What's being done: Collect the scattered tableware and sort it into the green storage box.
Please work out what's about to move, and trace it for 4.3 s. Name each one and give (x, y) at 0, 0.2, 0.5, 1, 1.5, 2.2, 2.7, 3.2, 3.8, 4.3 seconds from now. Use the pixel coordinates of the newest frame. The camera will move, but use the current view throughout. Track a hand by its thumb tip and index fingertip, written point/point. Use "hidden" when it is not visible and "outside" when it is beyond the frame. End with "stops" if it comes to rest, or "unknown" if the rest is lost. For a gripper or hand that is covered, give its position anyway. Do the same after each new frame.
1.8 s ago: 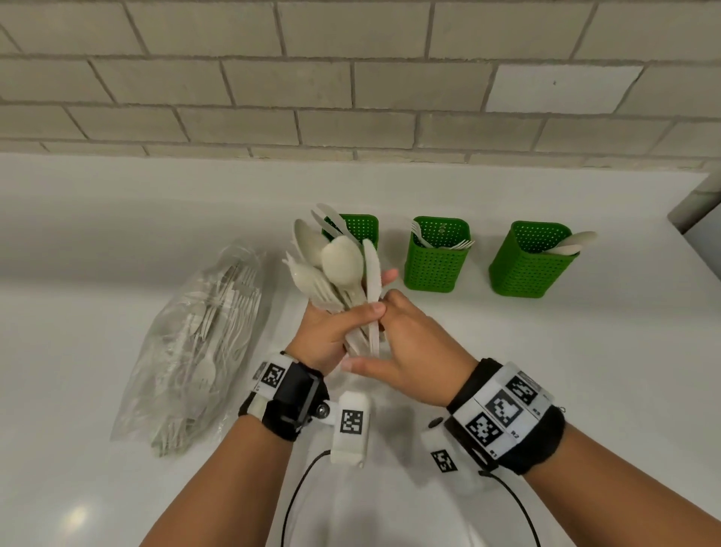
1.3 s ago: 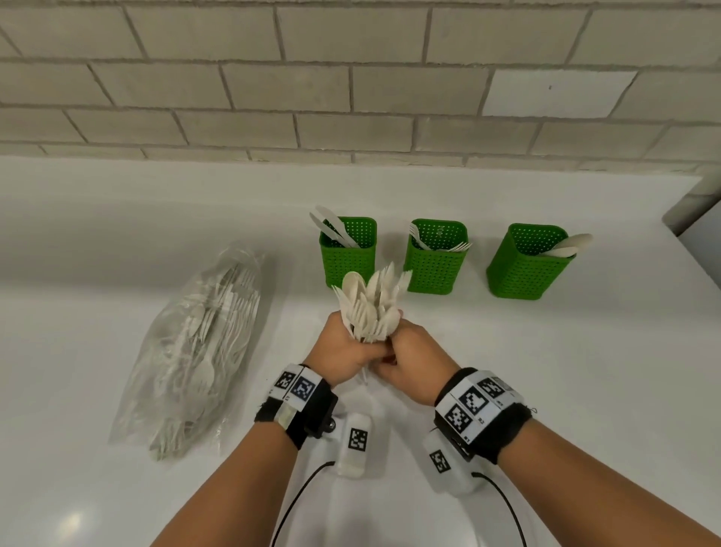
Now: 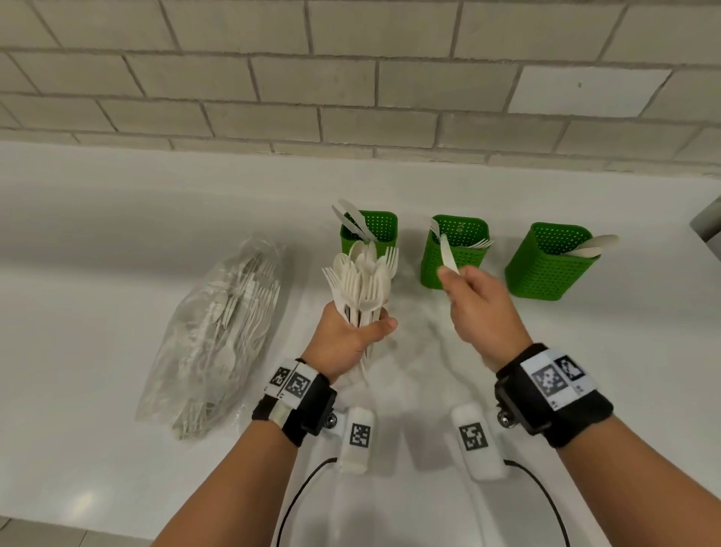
bunch of mixed white plastic cutlery: (363, 293) (374, 297) (377, 300) (369, 303) (371, 306) (378, 305) (372, 306) (379, 301) (374, 299) (373, 303)
bunch of white plastic knives: (448, 257) (433, 251) (444, 245) (470, 219) (399, 229) (484, 193) (397, 244) (438, 209) (459, 198) (518, 173)
left hand: (392, 322)/(383, 313) (405, 325)/(396, 309) (406, 332)/(397, 326) (400, 341)/(407, 323) (402, 345)/(406, 326) (403, 344)/(407, 327) (400, 342)/(401, 322) (400, 348)/(406, 330) (402, 339)/(404, 324) (401, 341)/(406, 327)
right hand: (439, 268)/(452, 296) (403, 271)/(402, 271) (416, 250)/(413, 254) (429, 215)/(427, 234) (378, 252)/(382, 253) (441, 175)/(434, 196) (373, 270)/(382, 264) (394, 228)/(398, 229) (407, 200)/(399, 199) (472, 160)/(467, 149)

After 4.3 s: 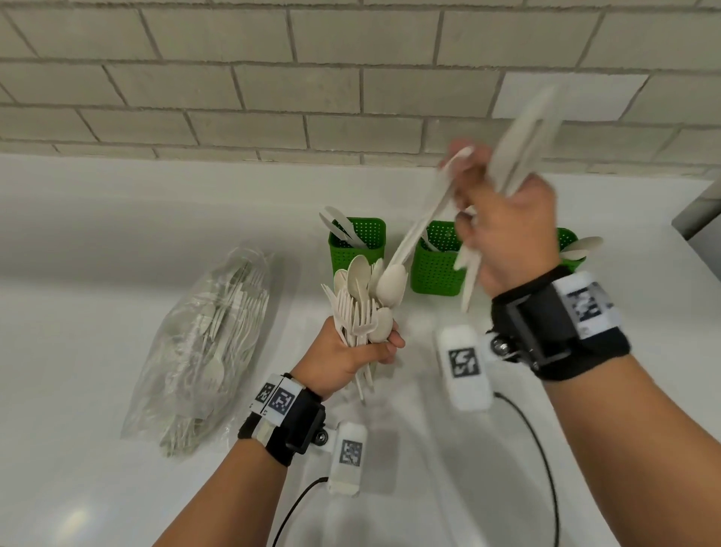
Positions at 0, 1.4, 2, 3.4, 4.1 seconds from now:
bunch of mixed white plastic cutlery: (362, 311) (328, 297) (312, 309) (284, 285) (340, 293)
bunch of white plastic knives: (501, 180) (459, 267) (438, 287) (364, 218) (364, 218)
left hand: (392, 349)/(395, 335) (367, 315)/(369, 295) (342, 320)/(351, 294) (317, 294)/(330, 276) (380, 306)/(394, 287)
right hand: (456, 168)/(450, 157) (409, 281)/(420, 283) (402, 301)/(402, 296) (358, 181)/(364, 178) (371, 329)/(377, 328)

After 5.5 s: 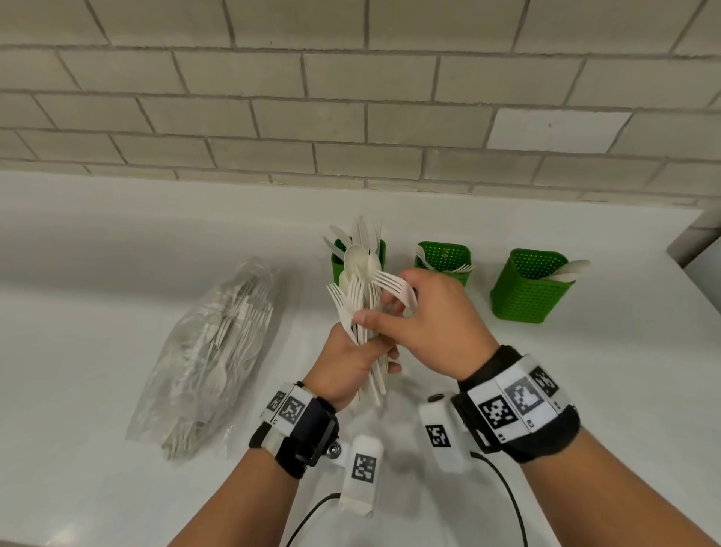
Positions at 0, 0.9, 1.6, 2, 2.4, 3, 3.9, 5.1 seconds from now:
bunch of mixed white plastic cutlery: (360, 307) (348, 292) (351, 295) (351, 276) (362, 281) (360, 278) (347, 282) (346, 289)
bunch of white plastic forks: (397, 290) (394, 291) (460, 263) (418, 305) (410, 322) (413, 344) (401, 344) (400, 333)
left hand: (394, 336)/(400, 314) (375, 315)/(381, 293) (376, 315)/(368, 305) (390, 285)/(383, 281) (401, 310)/(392, 294) (390, 302)/(396, 285) (380, 312)/(387, 288) (388, 301)/(392, 290)
right hand: (356, 315)/(389, 307) (358, 305)/(378, 306) (465, 218)/(439, 219) (375, 334)/(393, 319) (374, 362)/(380, 335) (402, 320)/(382, 353) (401, 311)/(371, 356) (402, 303)/(394, 358)

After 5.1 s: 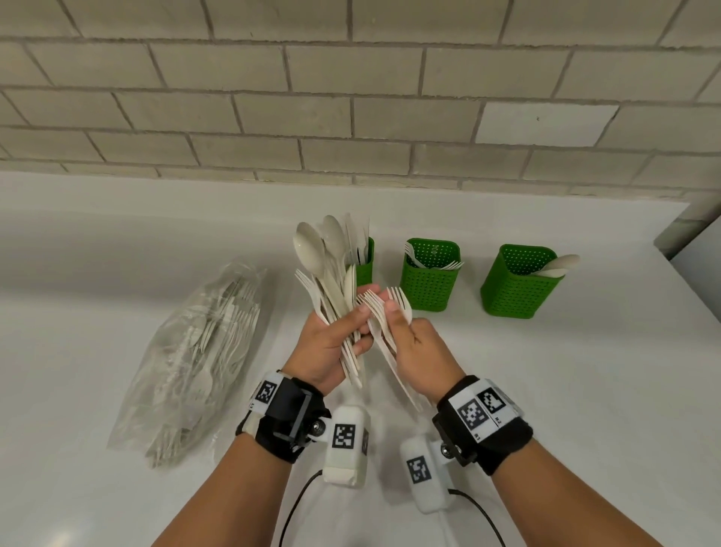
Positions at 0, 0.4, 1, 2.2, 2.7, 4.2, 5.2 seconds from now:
bunch of mixed white plastic cutlery: (332, 290) (335, 288) (357, 293) (339, 270) (349, 280) (344, 287) (375, 299)
bunch of white plastic forks: (389, 333) (379, 328) (384, 349) (421, 253) stops
bunch of white plastic spoons: hidden hidden hidden hidden hidden (441, 258) (434, 289)
left hand: (374, 301)/(380, 290) (372, 299)/(375, 287) (390, 325)/(387, 303) (370, 283)/(379, 274) (383, 295)/(386, 290) (375, 312)/(395, 308) (398, 318)/(411, 313)
right hand: (389, 303)/(382, 359) (374, 306)/(364, 340) (370, 360)/(362, 354) (417, 251)/(419, 223) (359, 288)/(369, 273) (444, 221)/(438, 216) (447, 235)/(440, 231)

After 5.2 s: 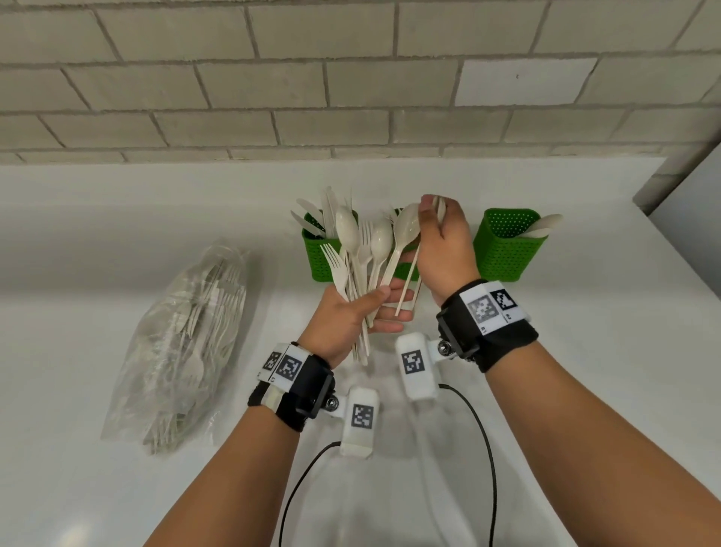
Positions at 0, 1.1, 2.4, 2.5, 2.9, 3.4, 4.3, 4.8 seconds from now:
bunch of mixed white plastic cutlery: (362, 271) (415, 284) (440, 240) (443, 241) (441, 247) (422, 250) (416, 267) (412, 263)
bunch of white plastic spoons: (419, 250) (518, 291) (597, 180) (576, 197) (575, 208) stops
small bunch of white plastic forks: hidden hidden hidden hidden hidden (465, 237) (446, 288) (456, 264)
left hand: (386, 287)/(399, 282) (435, 305)/(446, 305) (454, 260)/(465, 258) (457, 264)/(468, 262) (459, 270)/(467, 267) (451, 259)/(461, 262) (442, 291)/(450, 283) (429, 291)/(434, 288)
right hand: (430, 200)/(423, 197) (520, 250)/(516, 249) (553, 150)/(568, 145) (532, 172)/(545, 162) (525, 187)/(512, 177) (476, 222)/(467, 206) (441, 259)/(429, 214) (454, 253)/(453, 232)

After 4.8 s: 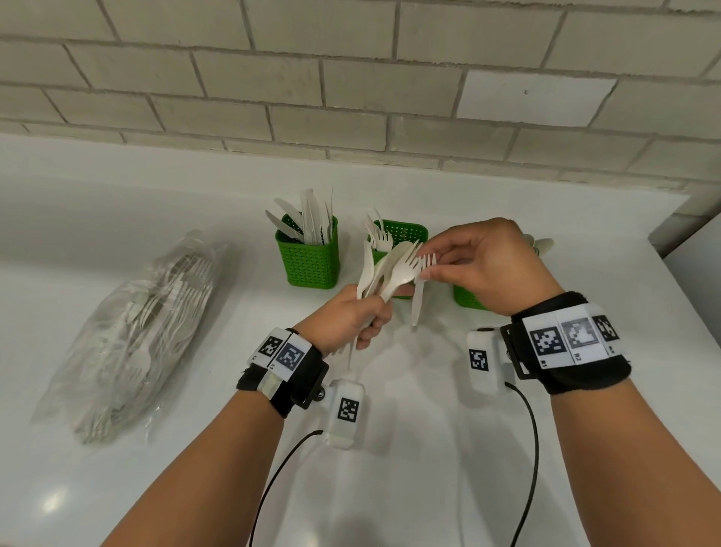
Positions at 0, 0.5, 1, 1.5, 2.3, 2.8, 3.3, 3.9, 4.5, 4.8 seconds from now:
bunch of mixed white plastic cutlery: (379, 280) (363, 262) (364, 256) (372, 250) (354, 247) (368, 248) (353, 250) (346, 250) (371, 250) (359, 261)
small bunch of white plastic forks: (419, 288) (399, 287) (410, 280) (389, 301) (406, 290) (393, 267) (414, 304) (391, 289) (377, 286) (376, 298)
left hand: (391, 312)/(400, 309) (382, 271)/(388, 294) (379, 272)/(373, 290) (400, 278)/(395, 253) (374, 261)/(375, 272) (380, 257)/(385, 284) (365, 262)/(350, 290) (359, 254)/(365, 295) (399, 291)/(384, 285) (385, 304)/(379, 296)
right hand: (419, 276)/(418, 253) (423, 265)/(431, 209) (429, 240)/(424, 225) (390, 267)/(387, 247) (413, 254)/(409, 245) (387, 272)/(385, 279) (399, 267)/(404, 253) (385, 295)/(372, 266) (371, 310)/(374, 293) (368, 317)/(366, 308)

